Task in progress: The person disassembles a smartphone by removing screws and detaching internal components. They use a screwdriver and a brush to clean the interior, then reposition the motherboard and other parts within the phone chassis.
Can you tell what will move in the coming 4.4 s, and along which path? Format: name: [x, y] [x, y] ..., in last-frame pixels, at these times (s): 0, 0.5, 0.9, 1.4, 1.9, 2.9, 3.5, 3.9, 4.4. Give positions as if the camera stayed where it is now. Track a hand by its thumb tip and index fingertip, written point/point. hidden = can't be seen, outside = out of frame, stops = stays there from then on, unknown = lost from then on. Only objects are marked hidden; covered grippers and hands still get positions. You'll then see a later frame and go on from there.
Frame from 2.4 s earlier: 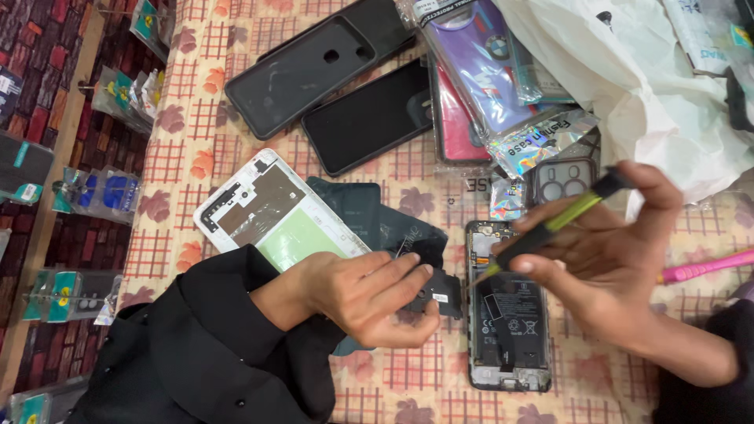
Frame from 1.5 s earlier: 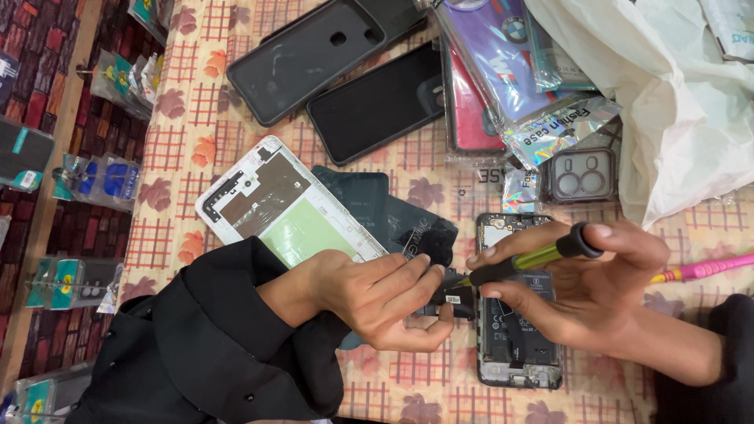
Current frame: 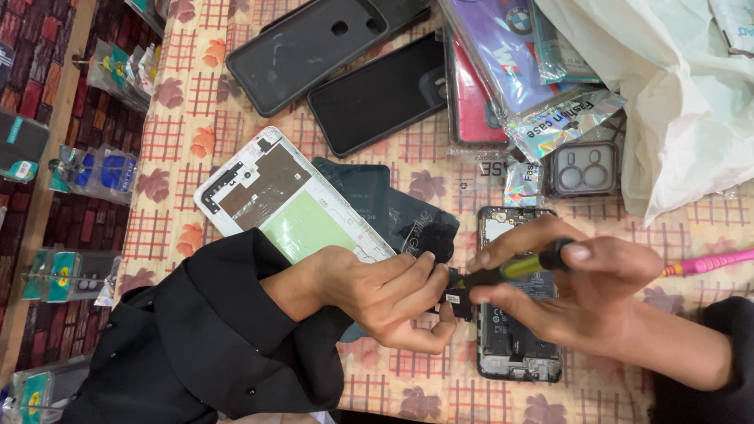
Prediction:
green and black screwdriver: [516, 269] [517, 261] [501, 283] [497, 269] [518, 267] [504, 230] [491, 234] [487, 236] [466, 225]
black plastic motherboard cover: [451, 294] [450, 295] [453, 300] [451, 297] [449, 295] [425, 217] stops
left hand: [441, 298]/[437, 301] [442, 297]/[439, 300] [435, 299]/[431, 302] [440, 305]/[436, 308] [436, 295]/[434, 299] [413, 219]/[427, 201] stops
right hand: [493, 281]/[519, 246] [500, 277]/[565, 244] [492, 298]/[538, 277] [490, 316]/[542, 266] [502, 284]/[542, 244] [486, 235]/[539, 206] [476, 234]/[514, 218] [468, 240]/[505, 225] [467, 227]/[455, 229]

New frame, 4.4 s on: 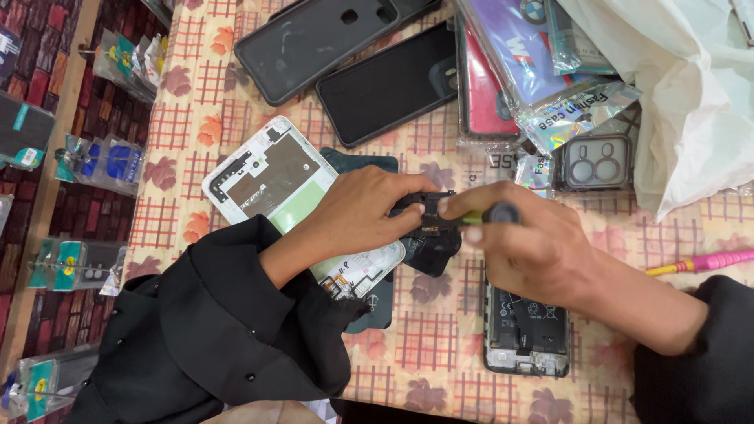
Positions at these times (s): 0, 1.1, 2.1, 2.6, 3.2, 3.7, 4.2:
green and black screwdriver: [477, 217] [512, 209] [550, 217] [554, 216] [550, 219] [564, 215] [590, 158]
black plastic motherboard cover: [431, 211] [427, 218] [452, 276] [452, 277] [452, 277] [452, 274] [411, 213]
left hand: [421, 210]/[434, 195] [428, 229]/[431, 208] [442, 266]/[455, 277] [440, 268]/[455, 277] [440, 268]/[454, 277] [438, 272]/[451, 274] [401, 216]/[419, 195]
right hand: [477, 220]/[468, 220] [478, 227]/[547, 206] [515, 253]/[614, 176] [538, 245]/[581, 174] [513, 266]/[637, 181] [520, 249]/[671, 173] [548, 192]/[707, 110]

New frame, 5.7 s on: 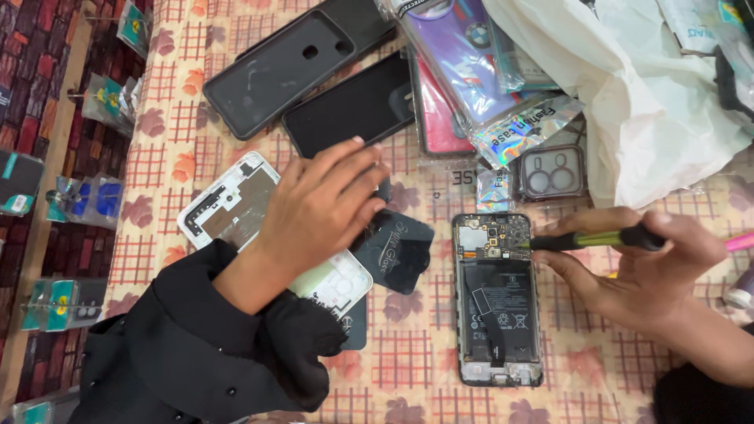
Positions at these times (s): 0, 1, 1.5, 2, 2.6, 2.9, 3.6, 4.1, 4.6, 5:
green and black screwdriver: [591, 239] [554, 306] [553, 311] [550, 304] [610, 301] [597, 311] [589, 314] [568, 306] [558, 266] [553, 265]
black plastic motherboard cover: [379, 188] [353, 182] stops
left hand: [381, 202]/[383, 169] [439, 360]/[460, 335] [446, 332]/[467, 301] [445, 334]/[456, 247] [445, 336]/[461, 257] [445, 335]/[459, 261] [445, 338]/[463, 252] [445, 336]/[463, 256] [442, 337]/[469, 279] [444, 338]/[466, 286]
right hand: [545, 249]/[633, 216] [514, 322]/[506, 293] [516, 333]/[509, 298] [515, 323]/[517, 295] [550, 287]/[555, 289] [538, 305]/[549, 291] [535, 313]/[539, 291] [523, 300]/[542, 279] [515, 271]/[530, 247] [523, 263]/[526, 246]

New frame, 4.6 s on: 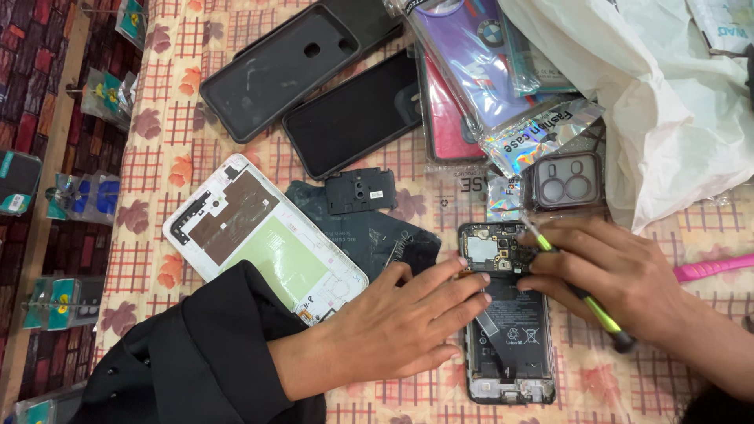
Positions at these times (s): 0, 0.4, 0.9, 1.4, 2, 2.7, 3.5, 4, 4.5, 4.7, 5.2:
green and black screwdriver: [574, 283] [562, 283] [566, 284] [664, 272] [622, 267] [661, 255] [625, 259] stops
phone motherboard: [500, 247] [497, 248] [503, 247] [594, 235] [609, 222] [619, 211] stops
yellow and pink toothbrush: [689, 272] [689, 272] [689, 272] [689, 272] [689, 272] [689, 272] [671, 273] [589, 288] [565, 275] [560, 281] [554, 276]
right hand: [529, 287]/[544, 263] [537, 279]/[540, 261] [556, 272]/[548, 252] [623, 230]/[626, 221] [597, 226]/[599, 204] [687, 252]/[684, 227] [679, 265]/[657, 254] [601, 279]/[572, 243] [587, 280]/[566, 248] [589, 277]/[566, 250] [585, 275]/[561, 238]

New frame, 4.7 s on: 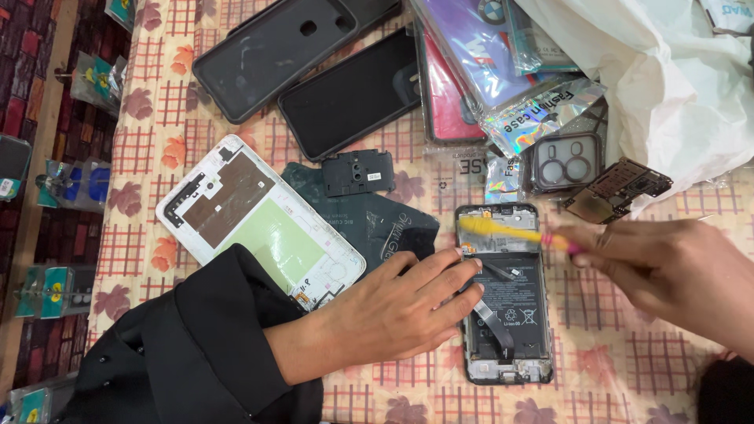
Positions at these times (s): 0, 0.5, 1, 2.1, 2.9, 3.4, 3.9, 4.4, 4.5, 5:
yellow and pink toothbrush: [568, 245] [563, 238] [573, 236] [551, 261] [591, 240] [606, 246] [605, 243] [622, 245] [624, 242] [598, 246]
left hand: [452, 332]/[473, 286] [450, 333]/[471, 287] [451, 331]/[471, 287] [444, 316]/[467, 284] stops
right hand: [588, 259]/[564, 233] [583, 257]/[559, 221] [585, 251]/[566, 225] [595, 275]/[570, 247] [621, 256]/[596, 232] [638, 260]/[609, 239] [630, 259]/[604, 238] [626, 265]/[601, 244] [625, 269]/[600, 248] [615, 261]/[592, 239]

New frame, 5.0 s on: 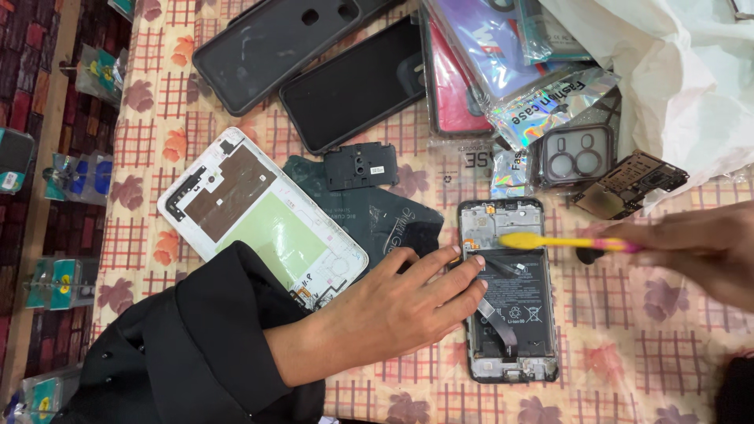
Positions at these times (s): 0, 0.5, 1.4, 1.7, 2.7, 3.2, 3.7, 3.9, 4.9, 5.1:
yellow and pink toothbrush: [622, 245] [635, 243] [632, 228] [633, 226] [636, 217] [613, 223] [600, 220] [599, 219] [578, 229] [579, 229]
right hand: [628, 258]/[604, 235] [650, 253]/[617, 231] [647, 231]/[622, 215] [648, 237]/[620, 220] [635, 238]/[608, 218] [637, 233]/[615, 208] [621, 232]/[589, 212] [621, 232]/[589, 213] [605, 247]/[578, 228] [606, 245]/[581, 221]

